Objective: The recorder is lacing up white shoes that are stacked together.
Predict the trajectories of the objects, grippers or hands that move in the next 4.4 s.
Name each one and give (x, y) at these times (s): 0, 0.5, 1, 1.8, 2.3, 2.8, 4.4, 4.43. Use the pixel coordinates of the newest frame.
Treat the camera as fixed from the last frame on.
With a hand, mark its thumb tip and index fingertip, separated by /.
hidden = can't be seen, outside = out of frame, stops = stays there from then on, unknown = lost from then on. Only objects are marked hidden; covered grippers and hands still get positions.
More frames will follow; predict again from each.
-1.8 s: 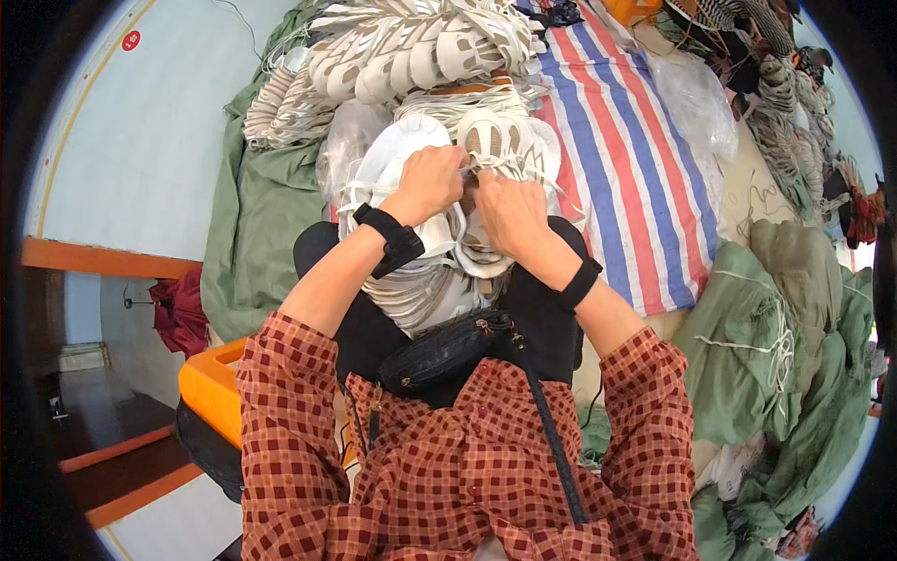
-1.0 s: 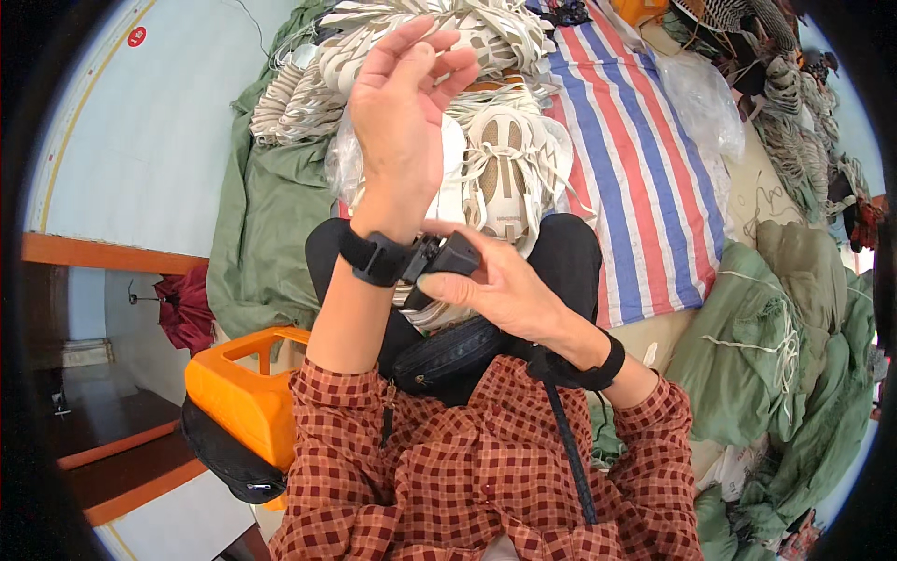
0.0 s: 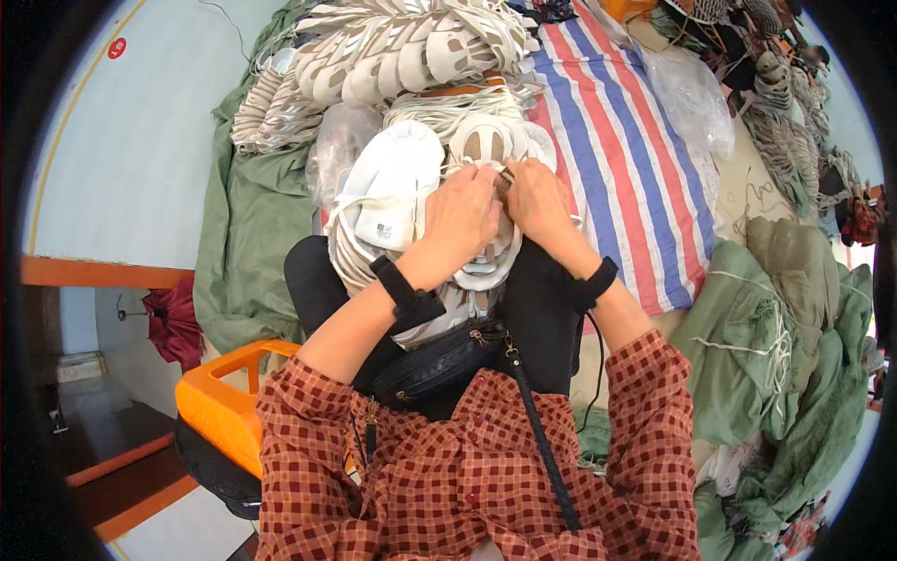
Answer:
left hand: (493, 204)/(494, 183) (462, 147)/(470, 144) (443, 110)/(445, 97) (499, 200)/(493, 181) (499, 194)/(491, 182) (493, 187)/(494, 182) (499, 194)/(491, 184) (498, 194)/(489, 185)
right hand: (514, 185)/(513, 161) (515, 182)/(509, 164) (513, 182)/(516, 168) (516, 185)/(506, 176) (520, 187)/(520, 186) (515, 184)/(516, 184) stops

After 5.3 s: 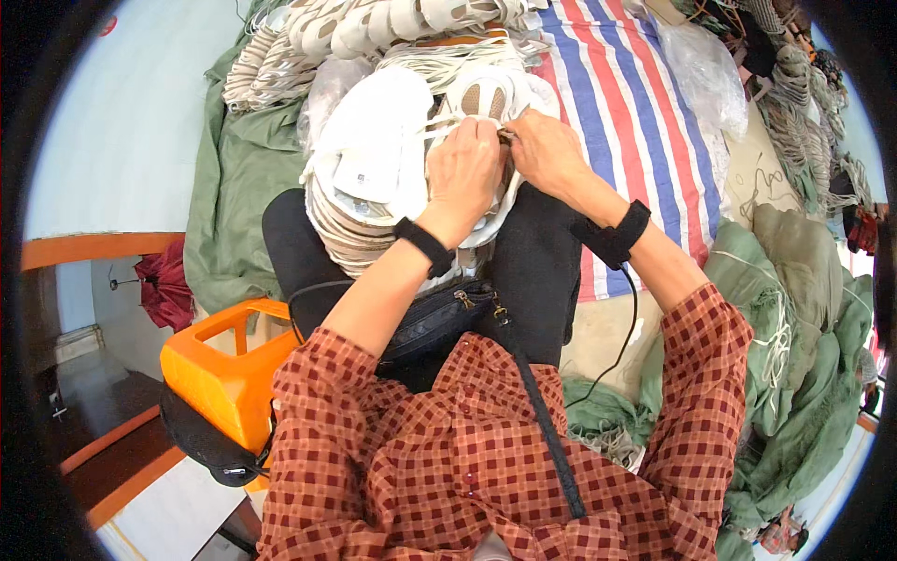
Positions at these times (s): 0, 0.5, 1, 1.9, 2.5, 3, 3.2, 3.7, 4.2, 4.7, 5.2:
white shoelace: (502, 130) (487, 118) (477, 122) (459, 117) (502, 124) (508, 115) (509, 107) (465, 114) (475, 122) (447, 119) (459, 125)
white and tan shoe upper: (485, 154) (483, 143) (492, 151) (486, 147) (481, 157) (457, 148) (457, 148) (457, 148) (457, 148) (474, 151) (476, 151)
left hand: (500, 149)/(488, 139) (491, 151)/(490, 145) (479, 189)/(482, 154) (497, 150)/(493, 142) (502, 141)/(499, 157) (493, 111)/(502, 126) (494, 105)/(506, 126) (522, 136)/(513, 134) (461, 161)/(459, 186) (372, 170)/(365, 202) (430, 162)/(442, 158)
right hand: (517, 141)/(519, 139) (517, 138)/(519, 136) (523, 139)/(512, 126) (522, 142)/(521, 135) (518, 139)/(520, 135) (451, 240)/(459, 205) (446, 249)/(459, 205) (452, 266)/(450, 214) (510, 179)/(523, 143) (513, 164)/(525, 131) (493, 137)/(484, 123)

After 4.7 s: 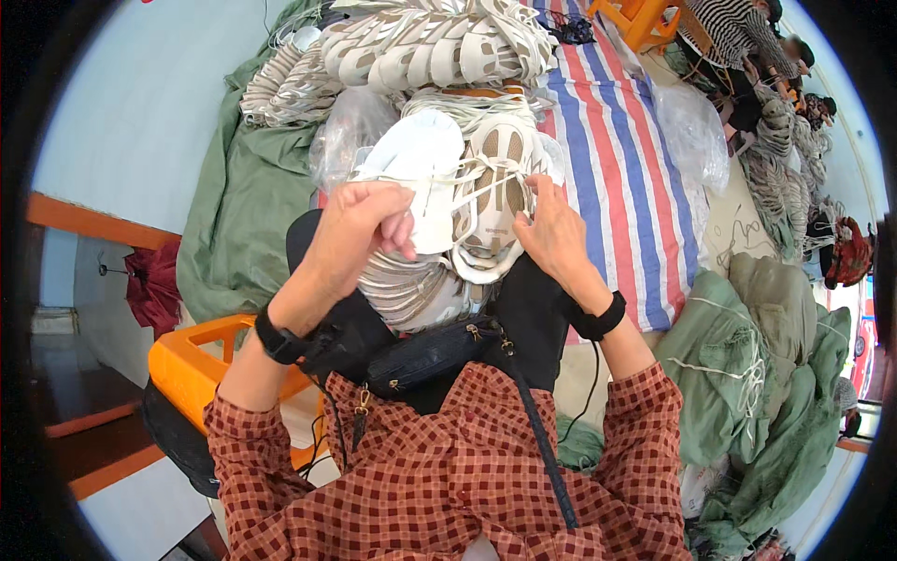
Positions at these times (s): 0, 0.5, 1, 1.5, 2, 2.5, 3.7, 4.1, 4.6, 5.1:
white shoelace: (485, 168) (484, 174) (488, 169) (496, 177) (541, 168) (554, 197) (523, 182) (537, 166) (538, 204) (552, 198)
left hand: (415, 202)/(405, 231) (457, 203)/(466, 201) (439, 193)/(445, 186) (456, 192)/(462, 174) (471, 144)/(460, 130) (481, 225)/(496, 207) (502, 187)/(517, 161) (523, 177)/(524, 177) (400, 199)/(408, 180) (585, 107)/(601, 94)
right hand: (522, 213)/(535, 185) (511, 188)/(504, 174) (500, 215)/(492, 199) (524, 209)/(511, 194) (644, 175)/(622, 169) (615, 207)/(594, 205) (524, 182)/(526, 184) (537, 167)/(532, 170) (653, 287)/(637, 294) (642, 178)/(634, 174)

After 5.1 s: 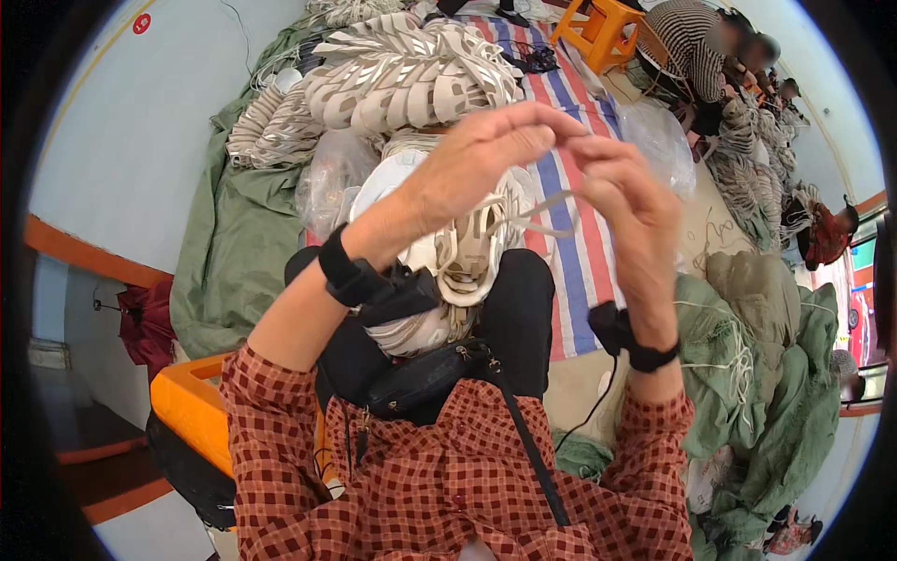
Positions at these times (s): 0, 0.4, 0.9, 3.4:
white shoelace: (521, 216) (517, 209) (483, 247) (390, 287)
left hand: (543, 136)/(557, 123) (520, 199)/(531, 212) (516, 311)/(512, 339) (74, 440)/(93, 463)
right hand: (594, 189)/(587, 187) (520, 184)/(513, 184) (495, 198)/(496, 194) (493, 156)/(494, 149)

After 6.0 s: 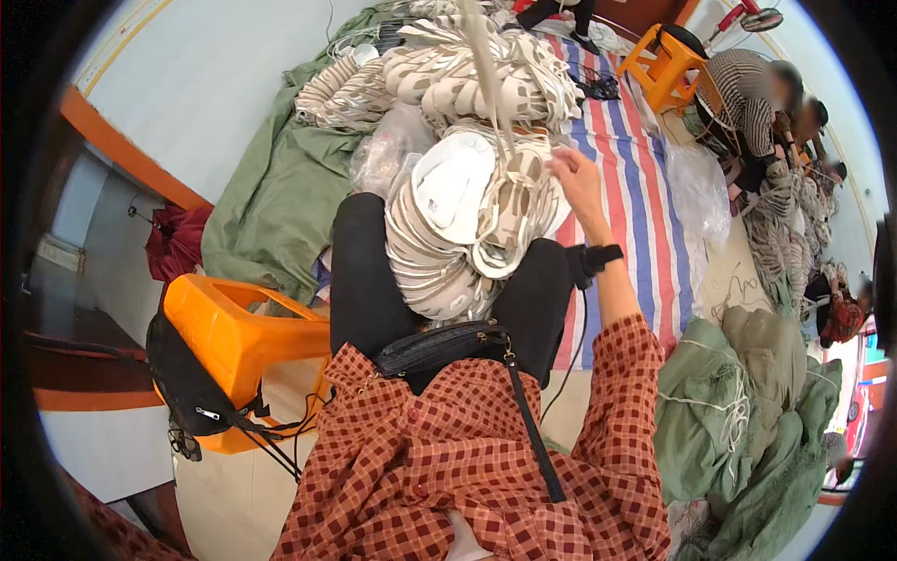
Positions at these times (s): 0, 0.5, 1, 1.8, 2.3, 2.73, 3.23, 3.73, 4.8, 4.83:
white shoelace: hidden hidden (360, 146) (486, 150) (527, 141) (546, 206) (527, 207) (509, 203) stops
right hand: (551, 157)/(550, 148) (531, 191)/(524, 173) (536, 190)/(547, 172) (532, 181)/(531, 175) (518, 195)/(518, 193) (625, 263)/(615, 270) (585, 278)/(581, 272) (554, 241)/(555, 248) (536, 238)/(547, 235) (545, 237)/(554, 237)

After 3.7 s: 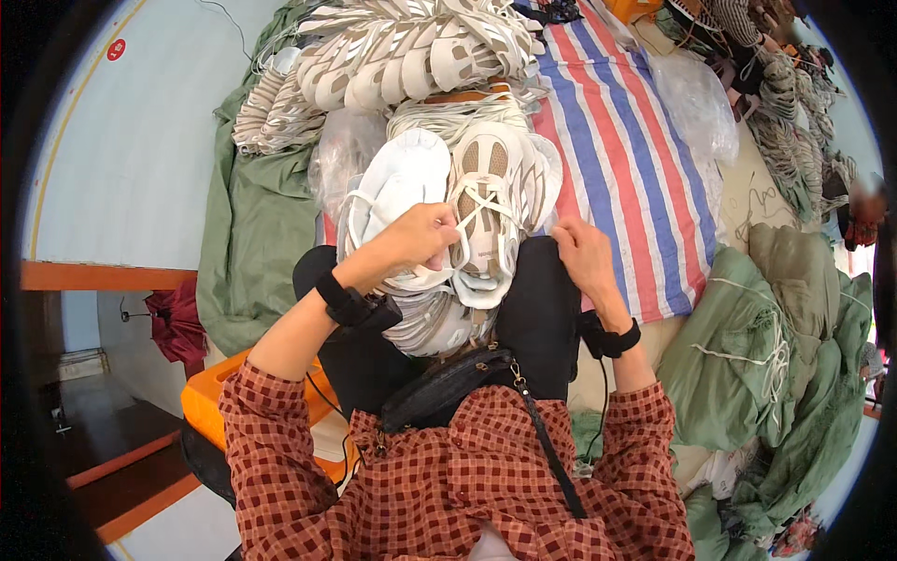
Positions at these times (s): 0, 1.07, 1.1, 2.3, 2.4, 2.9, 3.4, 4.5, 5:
left hand: (455, 229)/(448, 230) (465, 249)/(459, 242) (462, 253)/(457, 247) (135, 248)/(145, 236) (197, 210)/(210, 204) (427, 190)/(423, 197) (441, 190)/(437, 192) (472, 208)/(453, 183) (455, 201)/(461, 188)
right hand: (550, 230)/(554, 235) (527, 235)/(539, 226) (538, 230)/(548, 226) (639, 257)/(631, 253) (598, 230)/(587, 231) (510, 196)/(515, 202) (505, 195)/(514, 205) (517, 218)/(524, 194) (516, 220)/(513, 209)

